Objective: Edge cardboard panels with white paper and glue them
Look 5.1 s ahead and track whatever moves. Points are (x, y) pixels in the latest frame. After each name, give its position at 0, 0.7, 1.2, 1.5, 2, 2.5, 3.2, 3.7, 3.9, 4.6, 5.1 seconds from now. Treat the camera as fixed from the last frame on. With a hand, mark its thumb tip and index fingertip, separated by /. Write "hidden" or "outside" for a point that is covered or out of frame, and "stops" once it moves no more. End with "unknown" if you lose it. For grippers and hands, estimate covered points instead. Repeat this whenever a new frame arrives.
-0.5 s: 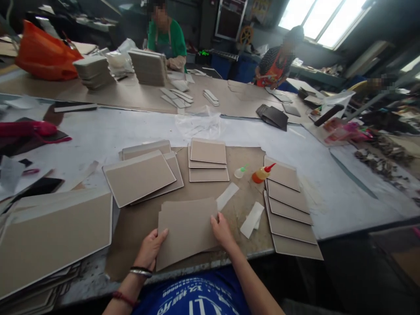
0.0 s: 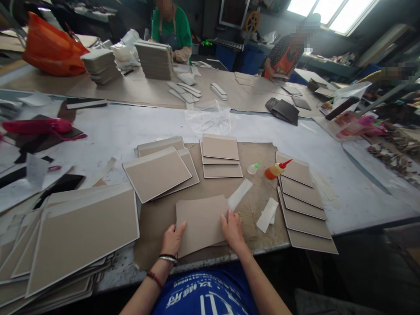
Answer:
glue bottle with red nozzle: (275, 171) (275, 171) (275, 171) (275, 171) (275, 171) (275, 171) (277, 171) (279, 171) (254, 201) (209, 240) (209, 226)
plain cardboard sheet: hidden hidden (206, 220) (206, 223) (259, 190) (203, 225) (202, 219) stops
right hand: (225, 217)/(227, 210) (221, 224)/(223, 210) (210, 243)/(205, 221) (216, 248)/(207, 232) (272, 194)/(271, 191) (203, 218)/(205, 208) (275, 173)/(284, 172) (270, 175)/(279, 170) (253, 209)/(254, 193) (213, 250)/(220, 225) (211, 232)/(220, 215)

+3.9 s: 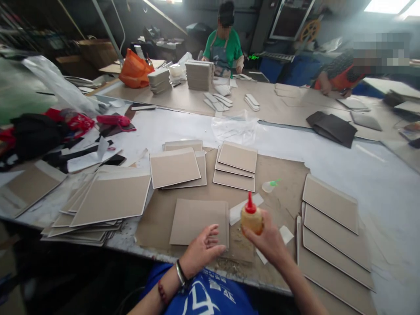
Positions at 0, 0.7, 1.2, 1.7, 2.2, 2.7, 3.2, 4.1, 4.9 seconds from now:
glue bottle with red nozzle: (251, 219) (117, 250) (152, 230) (147, 218) (148, 208) (151, 203) stops
left hand: (222, 247)/(218, 228) (180, 235)/(195, 231) (178, 230)/(183, 234) (175, 232)/(175, 227) (174, 233)/(175, 226) (175, 243)/(176, 218) stops
right hand: (248, 226)/(255, 210) (190, 249)/(207, 229) (196, 232)/(212, 221) (191, 223)/(204, 212) (192, 217)/(200, 207) (193, 214)/(201, 205) (193, 212)/(200, 204) (192, 210)/(200, 204) (191, 208)/(201, 202)

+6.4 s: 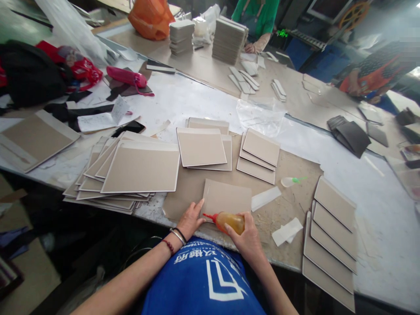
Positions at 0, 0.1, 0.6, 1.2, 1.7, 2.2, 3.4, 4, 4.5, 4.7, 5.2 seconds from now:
glue bottle with red nozzle: (229, 222) (228, 223) (236, 227) (262, 237) (276, 244) (245, 231) (275, 209) (279, 226) (278, 242) (254, 235) (261, 238)
right hand: (229, 225)/(236, 218) (229, 226)/(236, 219) (236, 229)/(244, 223) (260, 238)/(270, 234) (276, 243)/(285, 241) (246, 234)/(254, 228) (274, 210)/(284, 208) (278, 227)/(287, 223) (276, 243)/(284, 238) (257, 238)/(265, 232) (260, 239)/(270, 236)

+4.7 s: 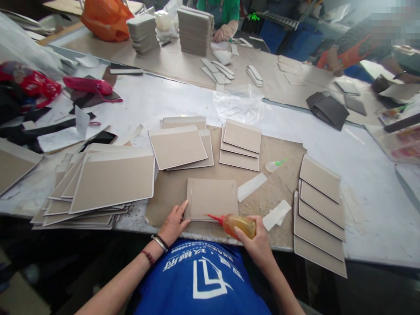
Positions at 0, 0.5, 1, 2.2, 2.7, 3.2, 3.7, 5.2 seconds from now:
glue bottle with red nozzle: (237, 226) (245, 227) (262, 227) (255, 215) (255, 214) (224, 202) (212, 192) (211, 202)
plain cardboard sheet: (212, 199) (212, 199) (212, 199) (205, 193) (193, 150) stops
left hand: (187, 219)/(188, 201) (186, 217)/(188, 203) (186, 216)/(187, 202) (186, 202)/(185, 205) (170, 158)/(173, 157) (186, 212)/(185, 210) (186, 219)/(186, 207) (184, 221)/(187, 208)
right hand: (239, 228)/(247, 221) (243, 229)/(254, 224) (260, 227)/(271, 223) (264, 214)/(260, 208) (264, 213)/(258, 208) (225, 203)/(234, 199) (211, 193)/(221, 188) (209, 204)/(219, 197)

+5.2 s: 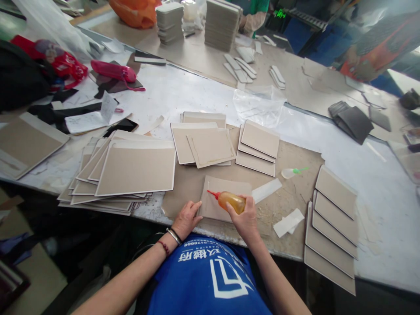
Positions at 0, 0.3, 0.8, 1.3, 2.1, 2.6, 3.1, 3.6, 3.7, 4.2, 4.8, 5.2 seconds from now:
glue bottle with red nozzle: (230, 202) (229, 205) (231, 223) (241, 228) (258, 236) (278, 241) (278, 206) (280, 212) (280, 219) (279, 229) (260, 213) (261, 214)
right hand: (229, 204)/(239, 199) (228, 206)/(237, 200) (230, 226)/(238, 219) (240, 231)/(249, 224) (258, 237)/(267, 233) (278, 242)/(288, 239) (275, 206)/(286, 202) (279, 213)/(288, 209) (278, 220)/(287, 215) (277, 231)/(286, 224) (265, 211)/(267, 210) (267, 213)/(265, 209)

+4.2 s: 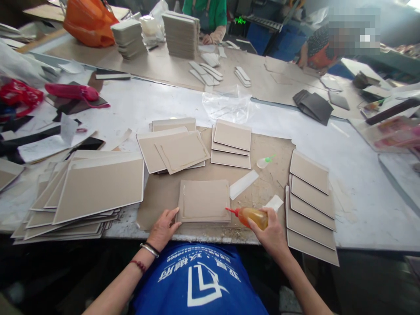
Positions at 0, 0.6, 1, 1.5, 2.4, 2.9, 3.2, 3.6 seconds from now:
glue bottle with red nozzle: (252, 218) (236, 206) (236, 207) (233, 208) (231, 209) (237, 202) (224, 203) (201, 194)
plain cardboard sheet: (205, 199) (205, 199) (205, 199) (203, 202) (197, 202) (124, 188) (99, 189) (99, 189)
left hand: (178, 222)/(179, 210) (177, 218)/(178, 210) (176, 218)/(180, 211) (176, 212)/(176, 206) (173, 204)/(177, 208) (82, 204)/(83, 201) (45, 214)/(48, 209) (173, 224)/(173, 215)
right hand: (250, 220)/(258, 212) (239, 203)/(243, 202) (240, 205)/(240, 202) (237, 206)/(234, 200) (236, 207)/(233, 202) (244, 199)/(240, 195) (228, 200)/(228, 196) (199, 195)/(211, 190)

